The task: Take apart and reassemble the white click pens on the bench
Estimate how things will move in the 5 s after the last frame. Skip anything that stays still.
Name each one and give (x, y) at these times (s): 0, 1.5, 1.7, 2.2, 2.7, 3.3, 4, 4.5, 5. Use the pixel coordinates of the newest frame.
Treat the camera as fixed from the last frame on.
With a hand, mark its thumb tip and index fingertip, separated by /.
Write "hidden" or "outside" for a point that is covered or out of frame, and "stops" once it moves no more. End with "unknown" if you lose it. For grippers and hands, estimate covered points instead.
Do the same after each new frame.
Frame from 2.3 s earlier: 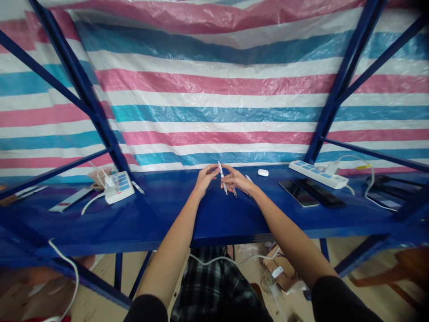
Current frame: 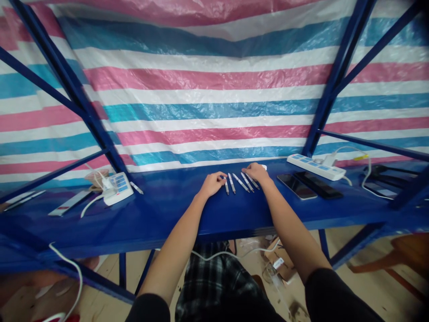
white click pen: (239, 182) (228, 184) stops
white click pen: (247, 182) (231, 184) stops
white click pen: (252, 181) (233, 183) (233, 184) (232, 184) (232, 183) (233, 184) (231, 184) (233, 181) (230, 176)
left hand: (226, 180)/(228, 178) (227, 180)/(228, 178) (226, 181)/(228, 180) (225, 181)/(228, 180) (223, 178)/(226, 177) (223, 178)/(227, 178) (229, 183)/(229, 179) (227, 180)/(228, 177) (221, 174)/(224, 169)
right hand: (243, 169)/(246, 172) (230, 176)/(231, 177) (230, 176)/(230, 177) (230, 176)/(230, 176) (230, 175)/(230, 176) (231, 174)/(232, 175) (230, 181)/(236, 183) (232, 180)/(237, 183) unknown

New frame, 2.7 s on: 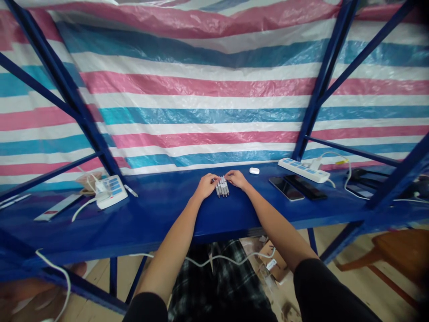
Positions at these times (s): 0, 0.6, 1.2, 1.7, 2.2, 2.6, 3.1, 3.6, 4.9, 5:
white click pen: (227, 186) (227, 187) (226, 187) (228, 184) (225, 179) (222, 175) (220, 177) (217, 175) stops
left hand: (218, 181)/(221, 180) (219, 181)/(222, 181) (224, 186)/(224, 182) (222, 183)/(223, 180) (216, 176)/(219, 172) (220, 177)/(223, 171) (222, 178)/(221, 179) stops
right hand: (225, 177)/(225, 179) (226, 177)/(226, 178) (225, 184)/(231, 185) (226, 183)/(232, 186) unknown

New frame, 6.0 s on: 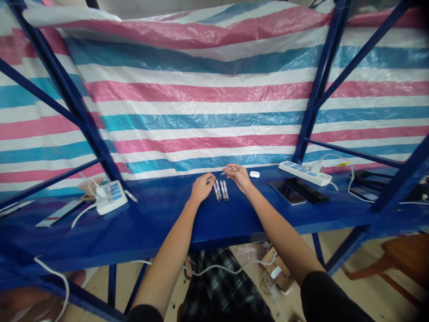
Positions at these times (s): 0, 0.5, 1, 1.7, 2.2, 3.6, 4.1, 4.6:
right hand: (225, 171)/(227, 167) (230, 164)/(232, 164) (227, 167)/(228, 169) (221, 175)/(222, 175) (225, 173)/(227, 173) (222, 172)/(223, 173) (233, 163)/(233, 165) (231, 164)/(232, 167)

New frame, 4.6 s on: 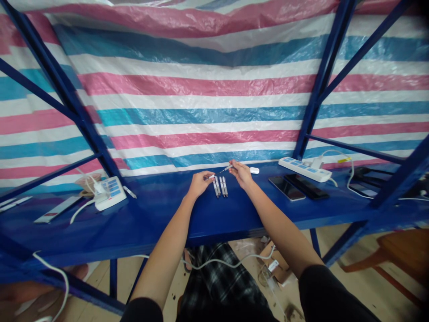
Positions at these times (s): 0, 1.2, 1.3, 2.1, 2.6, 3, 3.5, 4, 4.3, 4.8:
white click pen: (210, 176) (212, 175) (213, 175) (214, 178) (215, 178) (214, 179) (214, 178) (208, 172) (216, 183) (222, 179)
left hand: (214, 179)/(215, 175) (215, 176)/(216, 172) (215, 177)/(216, 173) (216, 179)/(216, 178) (216, 179)/(217, 178) (217, 179)/(217, 178) (217, 179)/(216, 178) (209, 168)/(202, 161) (213, 168)/(214, 165) (206, 165)/(209, 165)
right hand: (230, 160)/(231, 163) (217, 175)/(218, 172) (217, 178)/(217, 175) (217, 178)/(218, 181) (217, 177)/(219, 183) (216, 177)/(219, 182) (217, 179)/(219, 183) (215, 174)/(218, 183) (213, 178)/(210, 164) (218, 171)/(215, 161)

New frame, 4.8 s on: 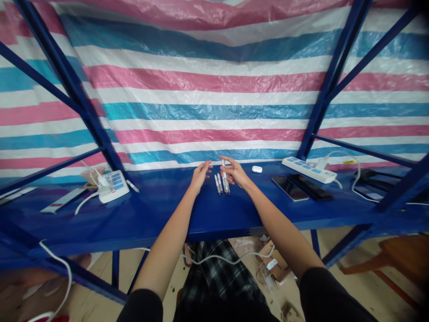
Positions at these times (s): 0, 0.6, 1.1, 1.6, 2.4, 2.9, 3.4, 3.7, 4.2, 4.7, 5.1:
white click pen: (228, 186) (228, 186) (228, 186) (227, 185) (220, 174) (220, 175) (220, 173) (220, 174) (218, 174) (214, 174) (213, 174)
white click pen: (225, 176) (235, 183) stops
left hand: (209, 162)/(212, 162) (224, 183)/(225, 180) (225, 185)/(224, 183) (223, 184)/(222, 182) (223, 176)/(222, 174) (222, 177)/(223, 179) (219, 175)/(221, 173) (219, 175)/(221, 173) (220, 176)/(222, 173) (217, 175)/(221, 173) (218, 172)/(220, 173)
right hand: (221, 168)/(218, 158) (231, 179)/(235, 170) (232, 177)/(231, 177) (223, 183)/(228, 181) (222, 171)/(225, 177) (221, 174)/(224, 180) (221, 175)/(222, 170) (222, 177)/(222, 169) (222, 174)/(223, 171) (224, 170)/(227, 164) (230, 161)/(234, 157)

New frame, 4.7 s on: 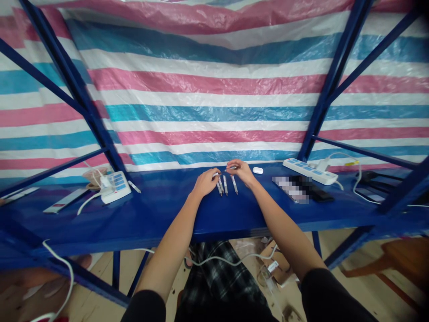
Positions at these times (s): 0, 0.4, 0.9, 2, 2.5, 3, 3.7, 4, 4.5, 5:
right hand: (225, 171)/(228, 165) (231, 162)/(234, 158) (230, 161)/(231, 163) (231, 163)/(234, 165) (230, 164)/(232, 166) (225, 170)/(225, 170) (234, 160)/(233, 162) (237, 158)/(236, 159) (238, 157)/(237, 159) (234, 159)/(233, 161)

